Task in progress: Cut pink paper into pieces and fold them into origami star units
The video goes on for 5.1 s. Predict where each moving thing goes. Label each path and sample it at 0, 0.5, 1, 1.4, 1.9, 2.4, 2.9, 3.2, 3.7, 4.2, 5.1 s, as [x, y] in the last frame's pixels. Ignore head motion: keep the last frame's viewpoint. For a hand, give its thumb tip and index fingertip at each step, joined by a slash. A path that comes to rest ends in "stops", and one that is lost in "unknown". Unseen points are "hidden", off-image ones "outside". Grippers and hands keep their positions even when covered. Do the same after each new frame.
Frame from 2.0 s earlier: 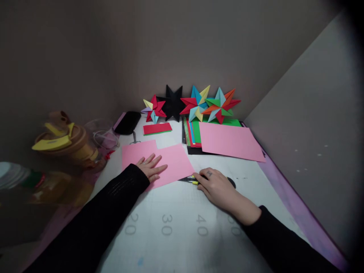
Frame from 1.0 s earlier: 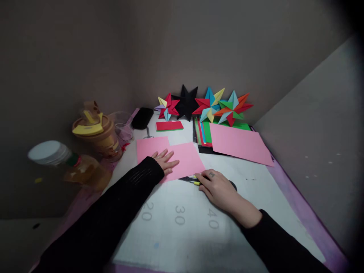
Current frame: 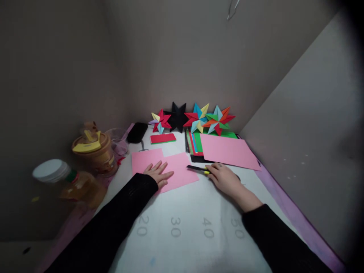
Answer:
small pink paper sheet: [177, 171] [177, 170] [182, 149] [164, 160] [169, 169] [171, 170] [175, 168] [177, 165] [177, 164] [176, 167] [176, 168]
yellow and black utility knife: [213, 173] [233, 172] stops
left hand: [167, 181]/[172, 172] [167, 182]/[171, 173] [158, 165]/[139, 151] [166, 173]/[164, 171] [162, 173]/[160, 165] [163, 174]/[160, 162] [167, 184]/[167, 173] [169, 181]/[167, 183] [166, 174]/[159, 181] [165, 177]/[158, 185] [163, 176]/[157, 183]
right hand: [210, 173]/[206, 167] [193, 163]/[192, 164] [195, 160]/[196, 161] [188, 168]/[186, 164] [185, 169]/[184, 165] [194, 177]/[185, 177] [193, 180]/[187, 181] [193, 177]/[191, 181] [193, 171]/[195, 177] stops

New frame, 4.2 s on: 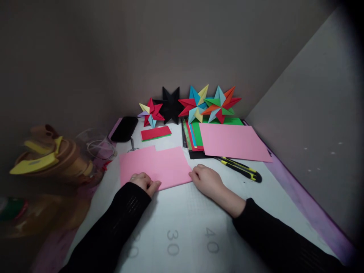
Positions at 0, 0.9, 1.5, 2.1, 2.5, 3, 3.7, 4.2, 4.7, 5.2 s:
red paper strip: [156, 133] [156, 133] [156, 133] [156, 133] [156, 133] [156, 133] [155, 135] [154, 133] [175, 121] [170, 180]
left hand: [158, 182]/[151, 192] [156, 181]/[150, 189] [158, 188]/[170, 176] [160, 190]/[172, 178] [155, 194]/[161, 192] [151, 195]/[159, 186] [158, 196]/[163, 189] [157, 196]/[162, 189] [157, 197]/[162, 189] [153, 189]/[156, 185]
right hand: [191, 172]/[194, 179] [189, 170]/[194, 178] [191, 170]/[192, 173] [189, 197]/[188, 182] [193, 194]/[189, 182] [175, 146]/[173, 146] [163, 140]/[158, 127] [166, 133]/[154, 119] [182, 124]/[177, 113] [184, 184]/[178, 168]

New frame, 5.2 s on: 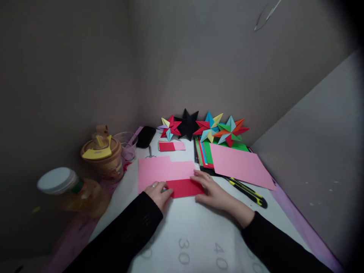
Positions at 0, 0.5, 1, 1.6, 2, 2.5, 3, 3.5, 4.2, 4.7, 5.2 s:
small pink paper sheet: [183, 174] [186, 174] [187, 180] [189, 175] [189, 169] [192, 166] [190, 165] [184, 174] [182, 172] [182, 175] [178, 167]
red paper strip: [185, 188] [187, 189] [187, 187] [188, 186] [188, 185] [190, 182] [188, 180] [185, 187] [183, 186] [183, 186] [182, 184]
left hand: [169, 193]/[171, 191] [169, 195]/[171, 194] [168, 189]/[167, 192] [172, 189]/[167, 194] [175, 192]/[173, 186] [173, 191]/[172, 184] [170, 188]/[169, 184] [173, 190]/[173, 185] [172, 189]/[171, 185] [171, 188]/[170, 183] [172, 186]/[162, 190]
right hand: [197, 195]/[193, 178] [198, 183]/[203, 187] [204, 186]/[202, 188] [203, 186]/[201, 187] [203, 184]/[203, 187] [205, 182]/[206, 186] [207, 181]/[208, 189] [204, 180]/[200, 186] [204, 179]/[202, 187] [205, 181]/[200, 177] [201, 183]/[203, 190]

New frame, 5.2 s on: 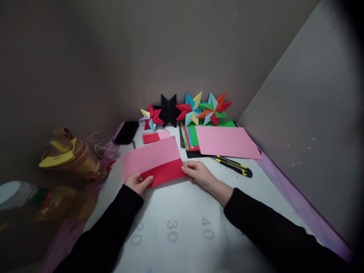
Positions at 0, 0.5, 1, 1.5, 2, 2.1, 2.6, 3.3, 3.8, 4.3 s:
small pink paper sheet: [158, 157] [159, 157] [160, 153] [156, 151] [166, 159] [169, 161] [167, 165] [165, 163] [165, 160] [165, 156]
red paper strip: [163, 173] [164, 171] [166, 167] [169, 165] [167, 171] [168, 171] [165, 175] stops
left hand: [155, 177]/[145, 183] [159, 180]/[154, 171] [160, 181]/[152, 172] [163, 181]/[154, 175] [154, 182]/[153, 178] [152, 180]/[151, 180] [149, 176]/[148, 173] [151, 173]/[150, 173] [151, 173]/[149, 174] [157, 179]/[155, 179]
right hand: [181, 168]/[185, 174] [181, 168]/[186, 175] [182, 166]/[185, 174] [179, 165]/[182, 172] [182, 164]/[181, 162] [182, 165]/[180, 162] [181, 169]/[178, 168] [180, 169]/[179, 169] stops

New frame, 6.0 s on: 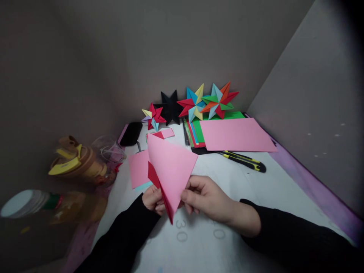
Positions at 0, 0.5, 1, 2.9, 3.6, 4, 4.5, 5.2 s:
small pink paper sheet: [172, 171] [168, 183] [164, 162] [142, 168] [160, 174] [161, 172] [165, 172] [164, 165]
red paper strip: [159, 190] [154, 221] [158, 185] [167, 134] stops
right hand: [179, 194]/[183, 201] [178, 208]/[183, 211] [186, 180]/[187, 188] [172, 124]/[173, 118] [188, 183]/[179, 170] [181, 173]/[177, 160] [178, 167]/[181, 156] [182, 174]/[180, 174]

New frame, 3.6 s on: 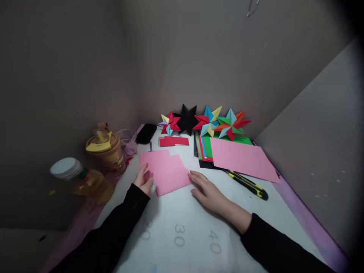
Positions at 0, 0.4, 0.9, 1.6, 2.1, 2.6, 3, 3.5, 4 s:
small pink paper sheet: [169, 174] [170, 173] [172, 174] [174, 167] [177, 177] [177, 175] [178, 179] stops
left hand: [153, 176]/[147, 165] [156, 184]/[149, 169] [159, 190]/[159, 175] [161, 183]/[162, 179] [158, 184]/[158, 186] [161, 182]/[153, 192] [176, 209]/[180, 198] [168, 217]/[178, 201] [165, 202]/[159, 199]
right hand: [194, 189]/[187, 175] [189, 179]/[187, 166] [188, 172]/[190, 163] [190, 179]/[188, 178] [190, 178]/[187, 178] [191, 180]/[192, 171] [193, 184]/[193, 173] [186, 223]/[183, 197] [228, 186]/[227, 174]

